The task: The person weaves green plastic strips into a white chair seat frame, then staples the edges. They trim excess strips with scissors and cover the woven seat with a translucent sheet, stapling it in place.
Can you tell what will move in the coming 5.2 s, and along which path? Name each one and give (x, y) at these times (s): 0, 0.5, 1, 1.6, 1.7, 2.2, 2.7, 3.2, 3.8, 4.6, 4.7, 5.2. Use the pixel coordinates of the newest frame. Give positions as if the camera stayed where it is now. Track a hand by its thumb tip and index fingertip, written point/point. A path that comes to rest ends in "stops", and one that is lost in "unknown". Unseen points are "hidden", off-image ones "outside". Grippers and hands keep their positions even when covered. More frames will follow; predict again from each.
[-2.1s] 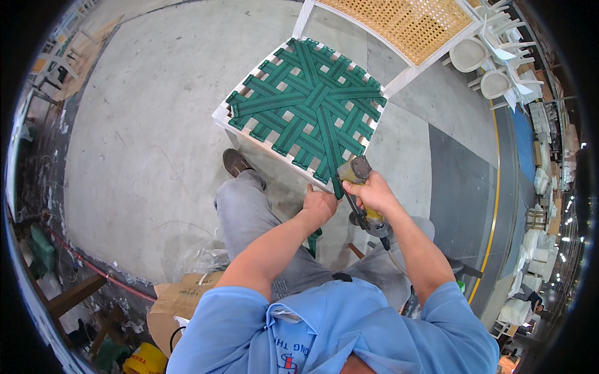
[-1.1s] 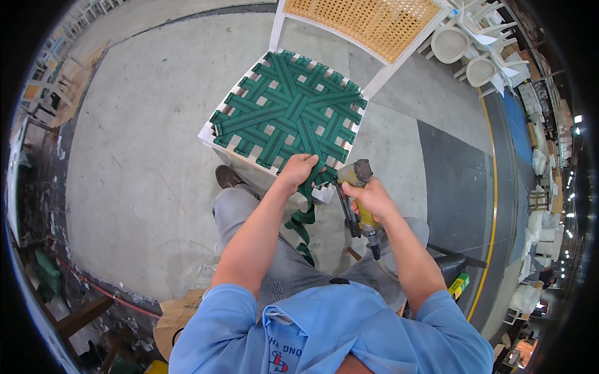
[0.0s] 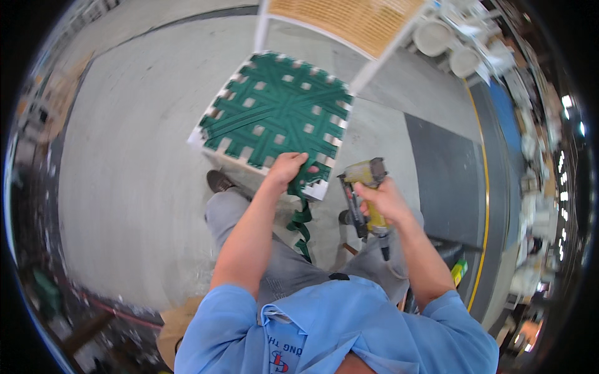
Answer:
white chair with cane back: (288, 92) (290, 100) (282, 95) (287, 90) (286, 89) (280, 95) (280, 95) (280, 95) (280, 95) (288, 99) (285, 99) (311, 118)
yellow pneumatic staple gun: (368, 194) (455, 285) (426, 278) stops
roll of green webbing strap: (301, 220) (434, 261) (411, 264) (428, 245) (425, 245) (417, 183) (371, 154) (381, 201) (401, 275) (351, 273) stops
red-handled scissors: hidden (427, 318) (427, 318) (435, 324) (438, 322) (387, 194) (338, 174) (365, 185) (437, 330) hidden hidden hidden
left hand: (306, 154)/(311, 161) (309, 185)/(298, 177) (307, 181)/(289, 167) (305, 179)/(305, 181) (305, 178)/(305, 181) (302, 156)/(305, 166) (310, 160)/(313, 170) (313, 186)/(311, 196) (319, 229)/(317, 233) (261, 165)/(265, 166) (267, 166)/(271, 167) (335, 209)/(339, 218)
right hand: (354, 186)/(355, 184) (459, 272)/(454, 272) (436, 279)/(432, 284) (432, 317)/(431, 313) (436, 316)/(436, 311) (380, 210)/(382, 192) (345, 186)/(337, 175) (359, 196)/(359, 180) (426, 327)/(434, 327) (444, 266)/(453, 258) (447, 251)/(456, 242) (334, 177)/(338, 152)

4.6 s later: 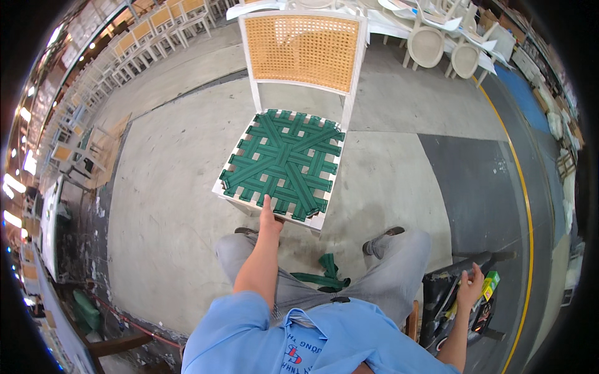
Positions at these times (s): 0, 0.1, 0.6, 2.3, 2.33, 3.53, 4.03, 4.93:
white chair with cane back: (290, 138) (287, 138) (305, 149) (313, 150) (311, 151) (274, 131) stops
translucent white sheet: hidden hidden hidden (213, 362) (206, 362) (206, 218) (271, 187) (313, 150)
left hand: (265, 192)/(273, 196) (269, 193)/(277, 195) (331, 224)/(342, 236) (180, 371)/(185, 372) (169, 368)/(174, 369) (192, 249)/(191, 243) (281, 178)/(282, 157) (241, 222)/(242, 216)
right hand: (465, 273)/(474, 262) (462, 254)/(472, 242) (319, 193)/(322, 172) (319, 193)/(312, 172) (319, 194)/(311, 173) (224, 183)/(221, 175) (307, 151)/(297, 142) (410, 213)/(408, 203)

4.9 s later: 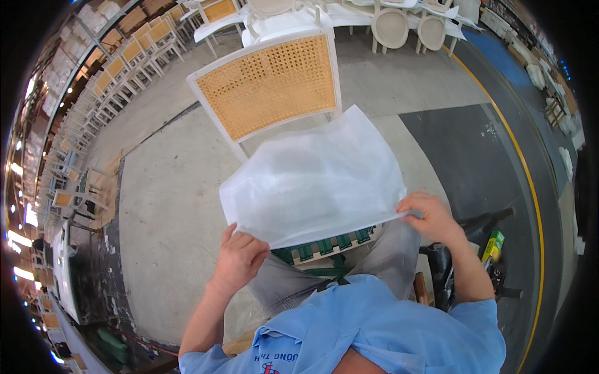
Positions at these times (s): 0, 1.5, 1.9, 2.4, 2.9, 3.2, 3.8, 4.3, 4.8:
white chair with cane back: (292, 140) (292, 140) (293, 154) (288, 150) (286, 135) stops
yellow pneumatic staple gun: (471, 252) (471, 252) (471, 252) (471, 252) (471, 252) (471, 252) (471, 252) (471, 252) (465, 270)
translucent white sheet: (314, 182) (308, 197) (307, 201) (300, 190) (299, 178) (300, 181) (300, 176) (302, 177) (306, 181)
left hand: (263, 254)/(264, 250) (262, 185)/(246, 173) (259, 219)/(255, 230) (254, 202)/(254, 209) (254, 217)/(247, 219) (248, 213)/(245, 215) (270, 206)/(263, 196) (364, 203)/(358, 181) (365, 204)/(360, 183)
right hand: (406, 220)/(403, 212) (350, 158)/(357, 149) (366, 200)/(369, 200) (357, 187)/(359, 188) (357, 184)/(360, 187) (357, 191)/(365, 193) (356, 193)/(365, 193) (363, 189)/(367, 188) (467, 269)/(472, 269)

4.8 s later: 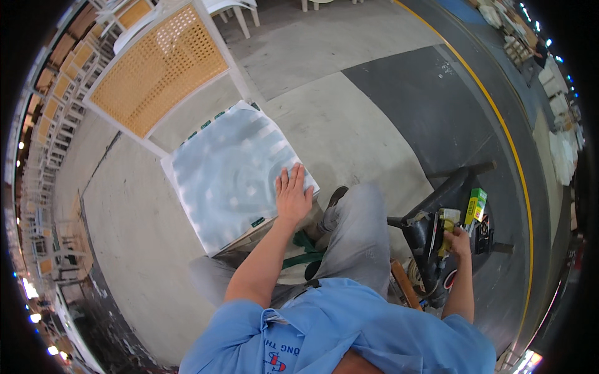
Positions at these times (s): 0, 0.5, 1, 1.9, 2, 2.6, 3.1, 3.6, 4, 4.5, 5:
yellow pneumatic staple gun: (445, 236) (431, 199) (318, 179) (312, 160) (305, 153) (293, 152) (331, 144) (410, 233) (419, 234) (401, 231) (398, 228)
strip of metal staples: (461, 238) (461, 238) (461, 238) (461, 238) (461, 238) (461, 238) (461, 238) (461, 238) (458, 234) (458, 205) (402, 198)
left hand: (312, 187)/(300, 165) (307, 190)/(294, 167) (312, 189)/(299, 166) (304, 182)/(296, 161) (296, 170)/(288, 150) (291, 168)/(282, 149) (320, 168)/(339, 170) (398, 260)/(404, 224) (396, 220)/(405, 217) (396, 224)/(394, 211) (402, 227)/(397, 205)
right hand: (447, 230)/(452, 228) (424, 198)/(427, 183) (337, 187)/(310, 176) (333, 174)/(307, 160) (328, 166)/(301, 152) (316, 161)/(291, 153) (353, 126)/(334, 134) (414, 194)/(388, 199) (456, 244)/(459, 240) (461, 218)/(464, 213) (408, 218)/(408, 210)

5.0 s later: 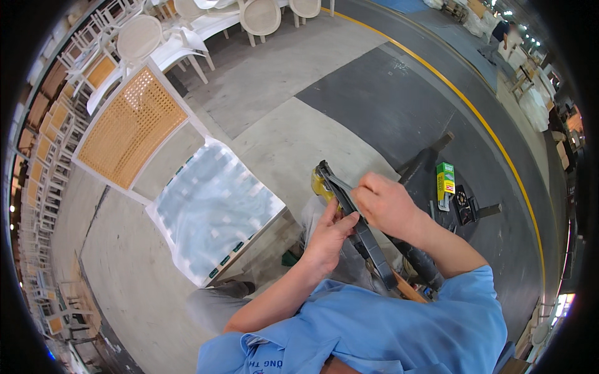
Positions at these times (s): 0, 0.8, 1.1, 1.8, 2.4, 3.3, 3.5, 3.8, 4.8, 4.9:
yellow pneumatic staple gun: (346, 213) (346, 209) (355, 189) (324, 186) (292, 171) (292, 191) (291, 191) (291, 194) (271, 173) (266, 167)
strip of metal staples: (343, 185) (330, 199) hidden hidden hidden hidden hidden hidden hidden hidden
left hand: (358, 214)/(352, 196) (353, 223)/(351, 205) (352, 235)/(337, 221) (322, 208)/(317, 192) unknown
right hand: (361, 204)/(358, 196) (350, 184)/(328, 203) (370, 152)/(354, 169) (330, 166)/(326, 175) (301, 183)/(280, 169) (302, 197)/(281, 192) (301, 198)/(280, 192) (300, 199)/(279, 194) (281, 177)/(260, 176) (276, 172)/(254, 170)

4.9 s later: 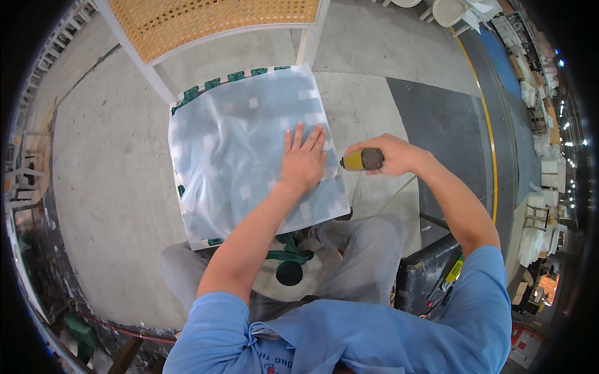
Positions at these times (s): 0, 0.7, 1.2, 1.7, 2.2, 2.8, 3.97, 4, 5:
yellow pneumatic staple gun: (364, 160) (356, 120) (347, 105) (338, 83) (347, 78) (354, 73) (440, 274) (440, 270) (385, 176)
translucent white sheet: (253, 155) (254, 154) (256, 151) (254, 151) (253, 152) (246, 154) (274, 141) (275, 141) (268, 133)
left hand: (325, 153)/(324, 130) (313, 124)/(316, 103) (309, 110)/(313, 92) (308, 99)/(312, 85) (301, 87)/(305, 73) (281, 82)/(283, 64) (257, 217)/(253, 217) (256, 219)/(253, 220) (240, 218)/(241, 216)
right hand: (370, 174)/(348, 152) (363, 137)/(340, 115) (351, 122)/(337, 104) (341, 99)/(334, 84) (333, 83)/(341, 79) (336, 75)/(345, 74) (434, 274)/(436, 262) (433, 269)/(435, 258) (368, 167)/(371, 168)

